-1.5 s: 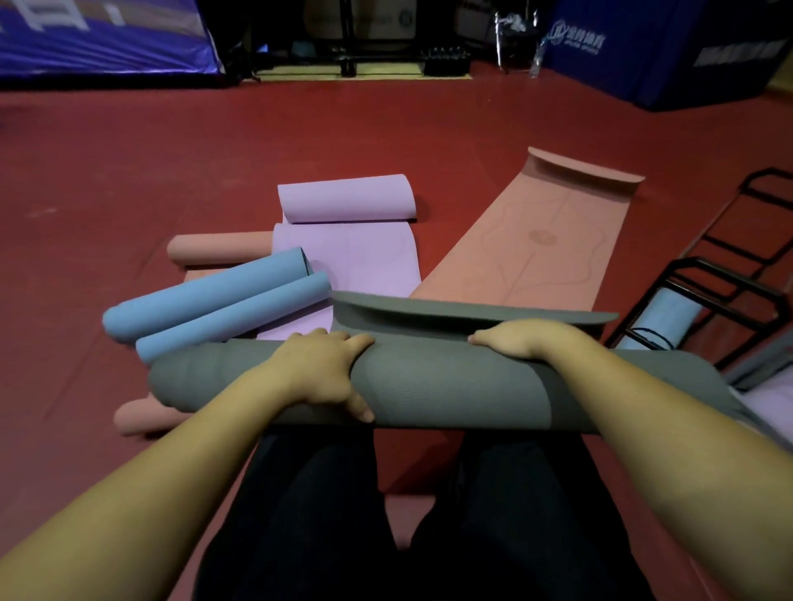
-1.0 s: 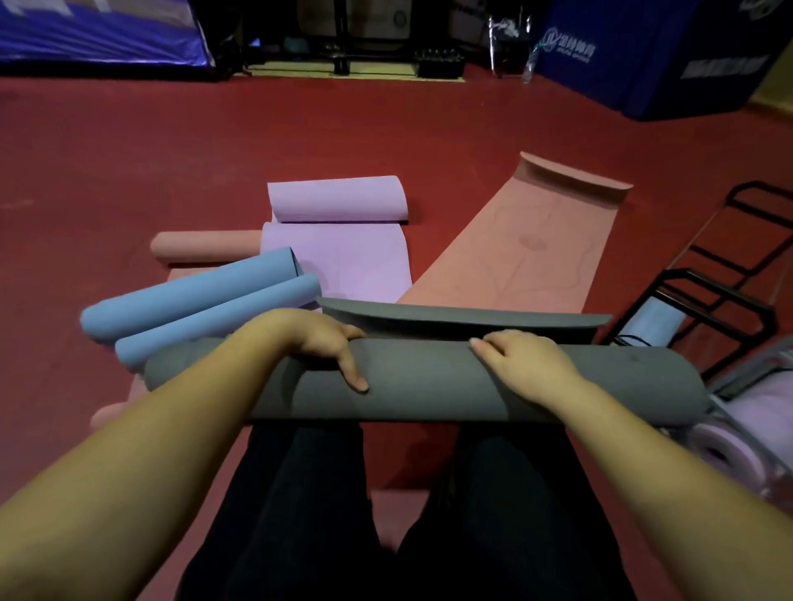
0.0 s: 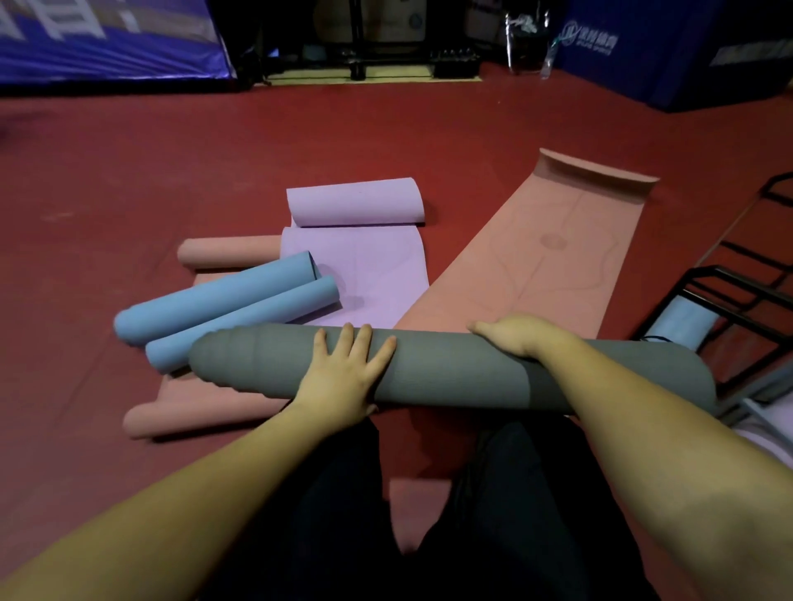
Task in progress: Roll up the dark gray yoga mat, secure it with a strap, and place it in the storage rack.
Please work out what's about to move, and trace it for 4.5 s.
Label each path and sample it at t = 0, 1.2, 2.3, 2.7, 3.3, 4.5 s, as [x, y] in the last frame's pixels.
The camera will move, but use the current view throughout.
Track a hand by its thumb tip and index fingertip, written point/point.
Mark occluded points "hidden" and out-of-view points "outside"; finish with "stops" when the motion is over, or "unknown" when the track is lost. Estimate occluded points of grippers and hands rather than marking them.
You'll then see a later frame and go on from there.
dark gray yoga mat: [449, 369] [444, 377] [455, 384] [460, 400] [461, 386] [449, 369]
left hand: [367, 429]/[379, 344] [373, 399]/[400, 345] [377, 431]/[386, 338] [377, 441]/[392, 348] [385, 398]/[376, 350] [374, 317]/[355, 341]
right hand: [470, 323]/[493, 330] [472, 341]/[493, 351] [468, 331]/[486, 343] [482, 330]/[492, 347] [503, 300]/[521, 290] [482, 335]/[498, 331]

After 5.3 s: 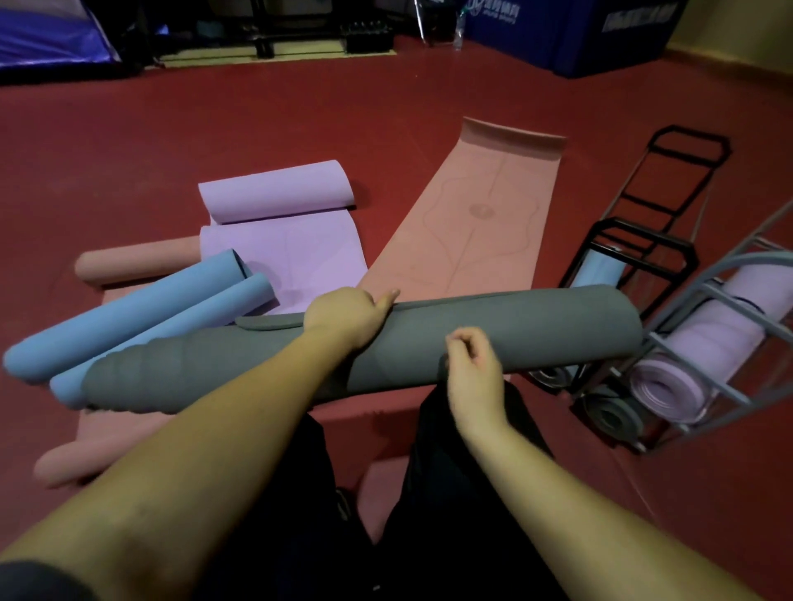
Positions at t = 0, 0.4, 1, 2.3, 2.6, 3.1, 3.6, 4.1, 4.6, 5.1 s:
dark gray yoga mat: [384, 347] [384, 339] [370, 211] [337, 350] [339, 370] [338, 359] [348, 373] [351, 383] [361, 378] [417, 322]
left hand: [395, 291]/[364, 317] [384, 278]/[357, 308] [307, 225]/[344, 241] [282, 249]/[299, 243] [292, 302]/[295, 283] [256, 254]/[293, 250] [284, 305]/[306, 289] [320, 297]/[307, 288] [338, 298]/[336, 303] [451, 344]/[397, 286]
right hand: [451, 343]/[443, 351] [437, 353]/[417, 337] [413, 253]/[381, 264] [366, 235]/[348, 243] [363, 278]/[353, 278] [371, 247]/[349, 264] [373, 276]/[354, 292] [362, 287]/[348, 289] [358, 310]/[371, 289] [457, 268]/[458, 259]

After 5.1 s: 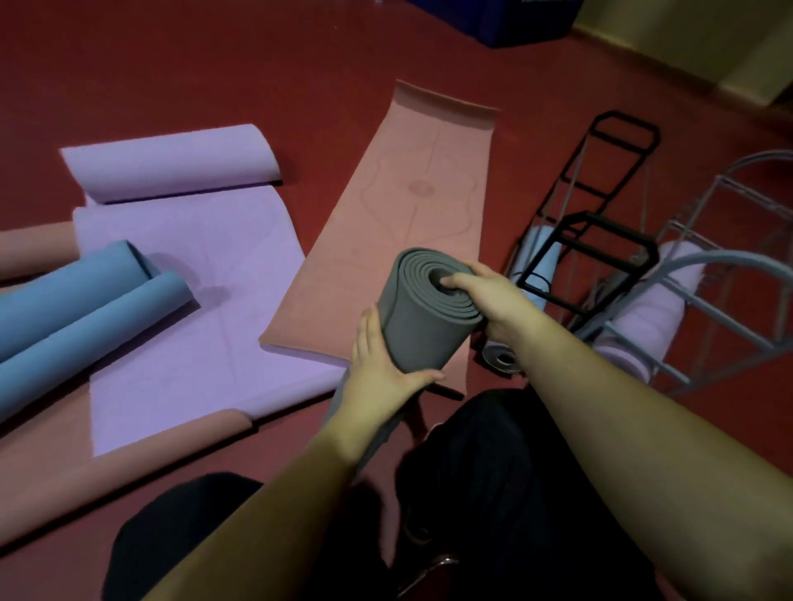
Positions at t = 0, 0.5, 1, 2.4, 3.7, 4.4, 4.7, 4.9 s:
dark gray yoga mat: [403, 347] [476, 363] [518, 381] [535, 388] [343, 435] [335, 428] [327, 445] [340, 445]
black elastic strap: hidden hidden hidden [621, 455] [312, 321] [342, 381] [323, 401] [343, 421]
left hand: [447, 373]/[373, 303] [529, 393]/[502, 319] [560, 416]/[542, 352] [548, 427]/[527, 352] [333, 369]/[280, 295] [317, 342]/[291, 330] [273, 336]/[283, 355] [258, 347]/[287, 357]
right hand: [447, 281]/[444, 269] [564, 328]/[556, 330] [579, 473]/[575, 479] [611, 425]/[607, 424] [325, 316]/[303, 318] [364, 446]/[358, 407] [361, 463]/[349, 435] [404, 398]/[403, 391]

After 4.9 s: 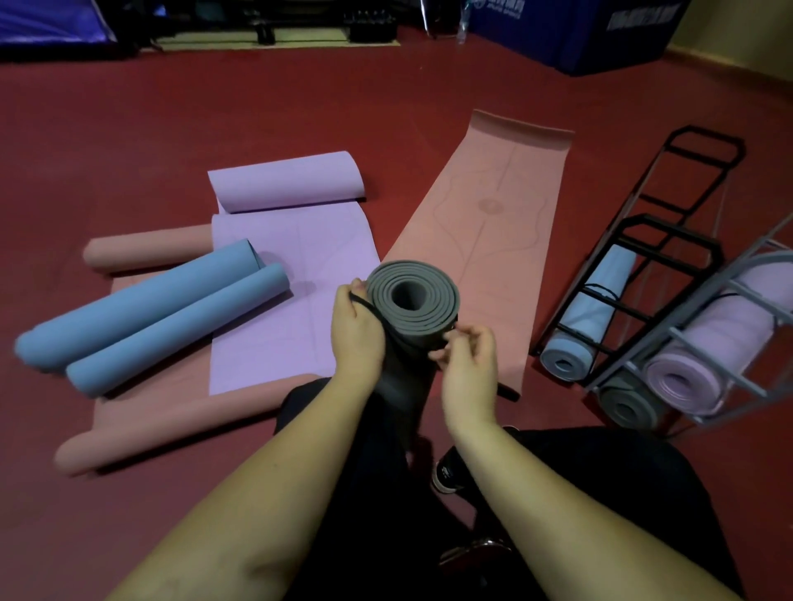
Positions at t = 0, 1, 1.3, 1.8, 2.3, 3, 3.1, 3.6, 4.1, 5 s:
dark gray yoga mat: [403, 366] [398, 361] [404, 347] [409, 319] [409, 311] [414, 312] [417, 312] [432, 307] [447, 306] [514, 378]
black elastic strap: [406, 346] [398, 353] [404, 336] [408, 317] [408, 328] [412, 344] [414, 354] [425, 343] [432, 346] [520, 375]
left hand: [352, 284]/[370, 297] [342, 282]/[373, 281] [367, 292]/[380, 297] [373, 262]/[387, 276] [366, 254]/[385, 270] [385, 278]/[391, 299] [393, 296]/[401, 315] [406, 289]/[410, 309] [414, 302]/[422, 318] [520, 345]/[506, 354]
right hand: [454, 334]/[453, 327] [450, 283]/[423, 298] [446, 281]/[425, 296] [451, 262]/[427, 276] [452, 268]/[425, 276] [448, 287]/[430, 299] [446, 301]/[431, 311] [460, 313]/[442, 326] [462, 327]/[448, 327] [541, 380]/[518, 387]

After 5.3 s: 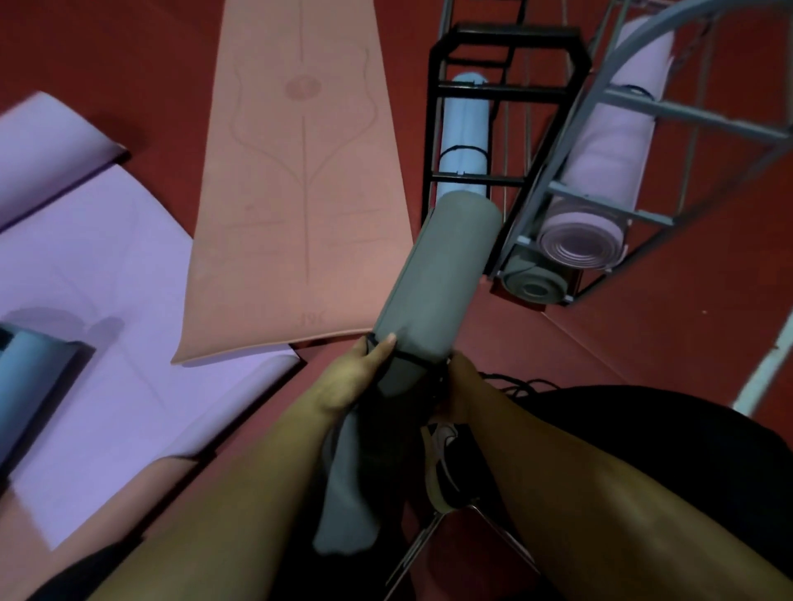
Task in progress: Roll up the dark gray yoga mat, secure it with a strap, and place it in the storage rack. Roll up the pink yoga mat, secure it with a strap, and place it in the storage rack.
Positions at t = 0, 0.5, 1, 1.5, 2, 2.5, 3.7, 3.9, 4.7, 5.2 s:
dark gray yoga mat: [406, 353] [420, 332] [461, 256] [461, 242] [468, 196] [468, 188] [472, 137] stops
black elastic strap: [410, 356] [428, 321] [466, 228] [462, 222] [471, 157] [470, 148] [471, 96] stops
pink yoga mat with line pattern: [302, 105] [302, 105] [302, 105] [302, 105] [302, 105] [302, 105] [302, 105] [302, 105] [287, 187] [260, 131]
left hand: [399, 338]/[391, 331] [425, 315]/[415, 301] [449, 268]/[428, 255] [465, 291]/[430, 277] [460, 248]/[438, 239] [474, 266]/[444, 266] [429, 231]/[424, 268] [366, 319]/[358, 340] [246, 350]/[250, 339] [205, 340]/[213, 337]
right hand: [432, 346]/[411, 364] [456, 315]/[433, 334] [506, 231]/[477, 251] [474, 303]/[474, 301] [478, 237]/[488, 239] [476, 278]/[471, 272] [500, 234]/[489, 252] [454, 319]/[462, 330] [365, 341]/[366, 325] [358, 309]/[357, 308]

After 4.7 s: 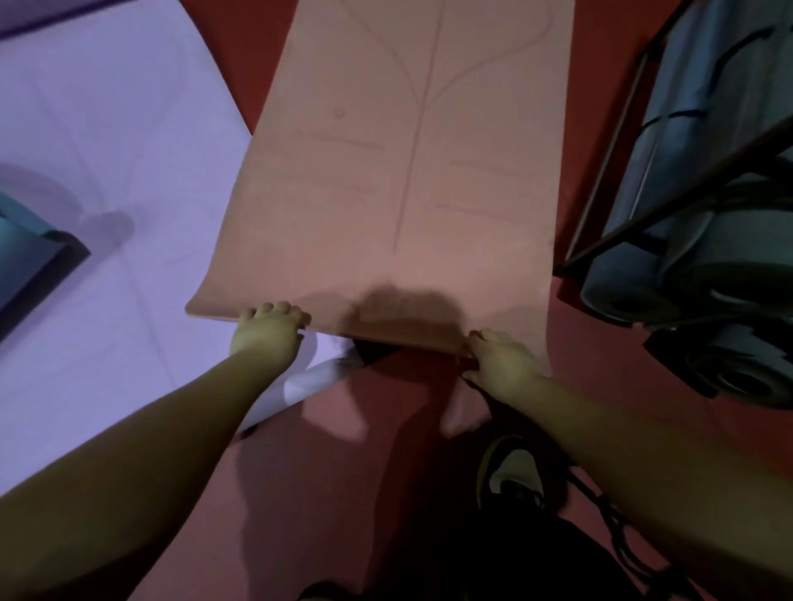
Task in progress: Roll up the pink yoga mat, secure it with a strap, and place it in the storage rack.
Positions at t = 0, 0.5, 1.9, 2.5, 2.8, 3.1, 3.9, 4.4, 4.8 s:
pink yoga mat with line pattern: [421, 99] outside [431, 269] [421, 278] [423, 279] [429, 290] [421, 297] [425, 287] [425, 295]
left hand: [296, 330]/[304, 313] [248, 317]/[260, 312] unknown
right hand: [466, 372]/[469, 344] [499, 346]/[491, 336] unknown

